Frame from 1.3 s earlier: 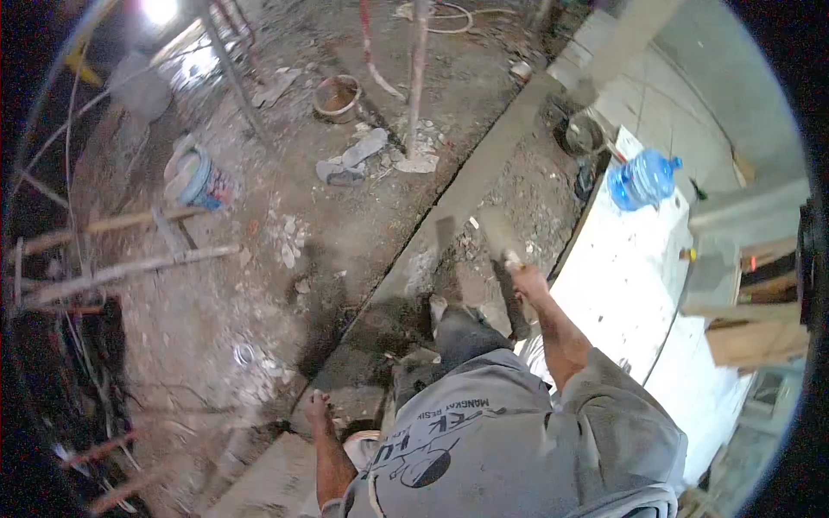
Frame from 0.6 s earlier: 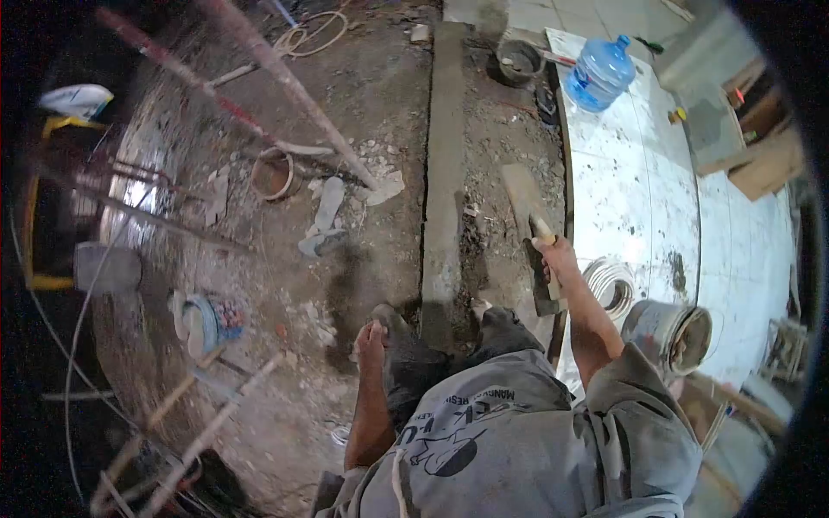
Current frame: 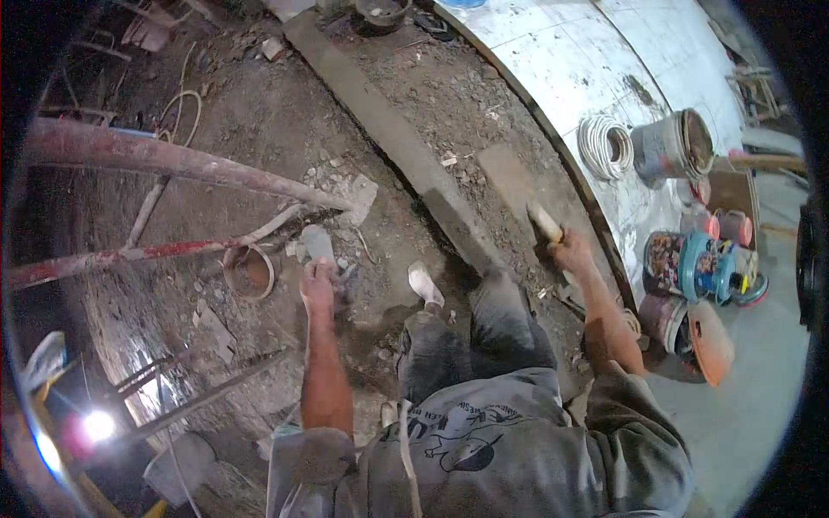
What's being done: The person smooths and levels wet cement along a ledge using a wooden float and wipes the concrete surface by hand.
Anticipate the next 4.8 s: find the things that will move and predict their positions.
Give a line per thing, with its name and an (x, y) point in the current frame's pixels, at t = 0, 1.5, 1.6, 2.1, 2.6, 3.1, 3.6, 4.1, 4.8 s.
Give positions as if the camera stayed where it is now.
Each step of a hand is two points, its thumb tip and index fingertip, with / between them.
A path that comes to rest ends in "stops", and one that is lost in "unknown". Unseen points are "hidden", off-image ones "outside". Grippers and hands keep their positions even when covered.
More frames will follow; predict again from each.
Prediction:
wooden hand float: (538, 218) (478, 228) (481, 234) (528, 328) (471, 234) (456, 226) (482, 259) (482, 259) (459, 231)
left hand: (323, 259)/(328, 262) (473, 283)/(468, 284) (472, 282)/(469, 283) (480, 289)/(473, 290) (469, 252)/(462, 251) (458, 246)/(453, 246) (455, 239)/(450, 239) (459, 240)/(454, 240) (451, 230)/(447, 231)
right hand: (551, 245)/(554, 230) (477, 229)/(483, 240) (482, 235)/(487, 244) (532, 335)/(537, 337) (471, 241)/(475, 247) (456, 235)/(463, 239) (487, 267)/(495, 269) (486, 266)/(493, 267) (460, 238)/(465, 244)

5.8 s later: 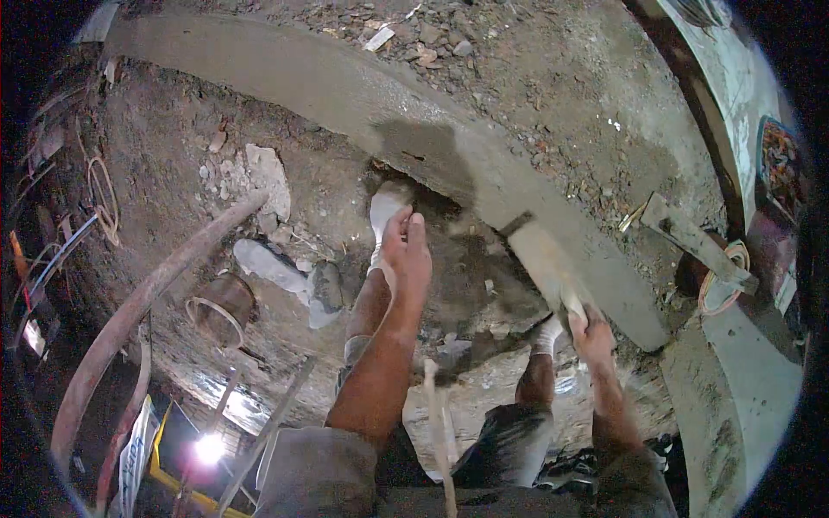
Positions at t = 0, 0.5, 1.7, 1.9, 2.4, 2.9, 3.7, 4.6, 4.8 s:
wooden hand float: (563, 286) (543, 279) (548, 270) (547, 268) (549, 268) (544, 264) (514, 209) (503, 165) (497, 167)
left hand: (416, 216)/(409, 210) (422, 174)/(412, 166) (437, 165)/(425, 161) (431, 171)/(417, 166) (440, 169)/(427, 160) (446, 166)/(433, 159) (424, 176)/(412, 170) (430, 173)/(426, 166) (434, 172)/(431, 162)
right hand: (574, 317)/(587, 304) (548, 319)/(553, 318) (554, 306)/(556, 310) (552, 307)/(555, 311) (555, 304)/(557, 309) (552, 302)/(558, 298) (526, 246)/(537, 247) (508, 203)/(516, 209) (509, 203)/(521, 204)

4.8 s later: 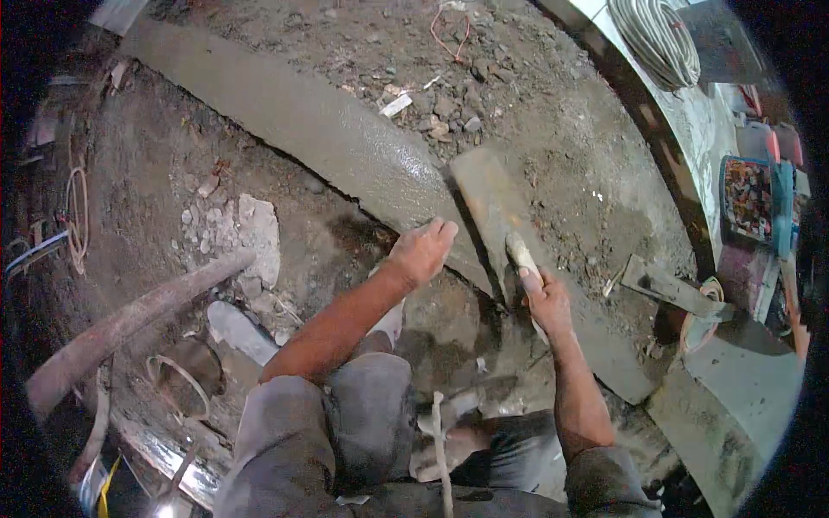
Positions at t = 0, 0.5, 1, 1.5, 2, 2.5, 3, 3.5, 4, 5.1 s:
wooden hand float: (510, 238) (503, 237) (446, 236) (533, 283) (448, 236) (554, 271) (446, 223) (472, 253) (557, 306) (555, 321)
left hand: (449, 243)/(446, 233) (435, 243)/(434, 231) (318, 278)/(309, 273) (333, 261)/(322, 254) (344, 257)/(334, 251) (347, 247)/(337, 239) (343, 243)/(337, 235) (337, 240)/(333, 233) (341, 242)/(336, 234) (422, 208)/(412, 192)
right hand: (524, 272)/(531, 274) (520, 260)/(525, 260) (458, 251)/(481, 251) (542, 312)/(551, 303) (457, 253)/(475, 245) (573, 298)/(573, 291) (461, 229)/(478, 226) (493, 272)/(508, 265) (572, 328)/(580, 316) (551, 358)/(565, 355)

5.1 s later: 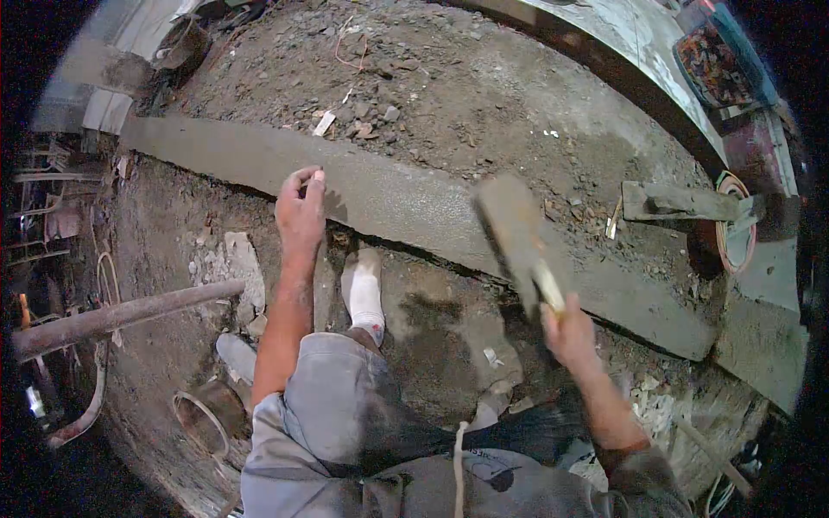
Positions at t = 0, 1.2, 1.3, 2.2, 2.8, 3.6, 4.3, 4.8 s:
wooden hand float: (534, 265) (526, 288) (484, 288) (376, 234) (567, 310) (587, 325) (526, 298) (609, 333)
left hand: (317, 174)/(313, 169) (441, 135)/(406, 96) (387, 106)/(374, 96) (429, 140)/(421, 134) (555, 209)/(546, 199) (581, 224)/(565, 219) (585, 237)/(572, 230) (584, 235)/(569, 230)
right hand: (544, 311)/(563, 305) (522, 308)/(521, 308) (477, 310)/(478, 308) (371, 263)/(380, 257) (575, 327)/(549, 329) (564, 346)/(563, 347) (511, 327)/(515, 326) (602, 345)/(593, 359)

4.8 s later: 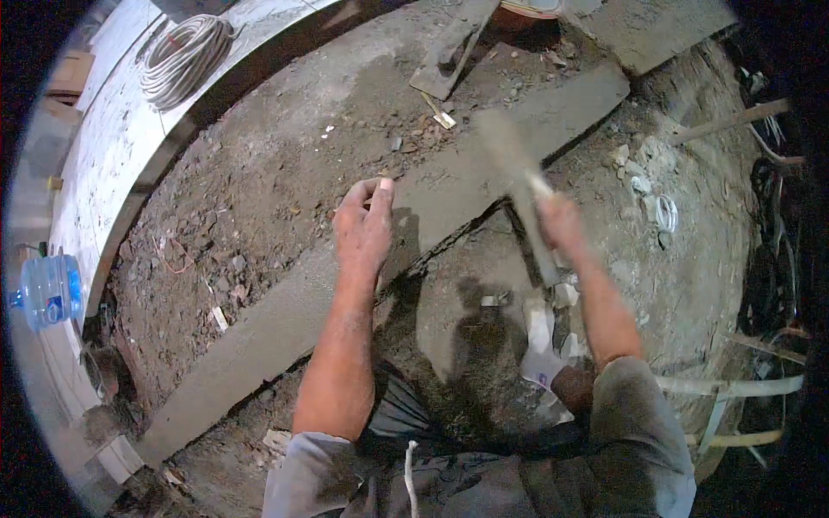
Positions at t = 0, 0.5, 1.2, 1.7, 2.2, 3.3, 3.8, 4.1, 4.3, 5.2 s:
wooden hand float: (531, 184) (414, 286) (546, 176) (420, 295) (563, 162) (475, 225) (494, 213) (453, 273) (536, 173) (482, 241)
left hand: (387, 184)/(383, 190) (390, 187)/(384, 190) (381, 188)/(378, 192) (423, 175)/(417, 180) (398, 189)/(391, 190) (437, 203)/(425, 199) (436, 199)/(425, 196) (475, 189)/(459, 188) (476, 191)/(463, 192) (475, 174)/(462, 172)
right hand: (536, 199)/(547, 212) (442, 300)/(441, 296) (560, 180)/(562, 193) (451, 319)/(450, 308) (568, 160)/(572, 178) (490, 248)/(504, 252) (506, 237)/(504, 242) (470, 286)/(474, 266) (550, 198)/(555, 195) (500, 271)/(509, 258)

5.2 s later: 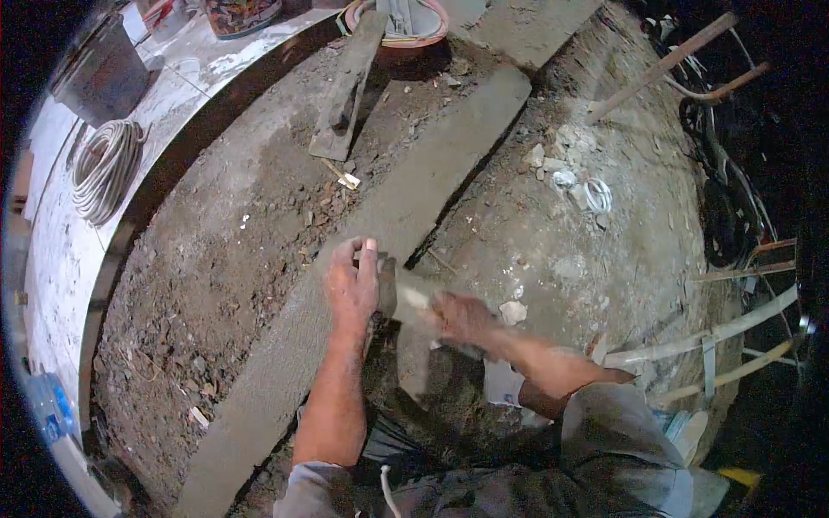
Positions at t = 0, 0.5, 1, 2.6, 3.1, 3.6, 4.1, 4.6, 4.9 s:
wooden hand float: (407, 295) (516, 130) (458, 226) (477, 208) (407, 263) (483, 177) (356, 348) (450, 195) (306, 371)
left hand: (371, 247)/(361, 245) (337, 250)/(326, 254) (432, 186)/(416, 189) (440, 190)/(429, 196) (496, 224)/(484, 217) (485, 226)/(469, 223) (493, 222)/(477, 219) (462, 228)/(441, 223) (402, 230)/(383, 230)
right hand: (432, 320)/(438, 304) (519, 131)/(525, 134) (485, 225)/(489, 219) (501, 237)/(502, 232) (465, 277)/(469, 265) (495, 194)/(498, 189) (418, 295)/(423, 285) (474, 245)/(474, 235) (342, 363)/(338, 347)

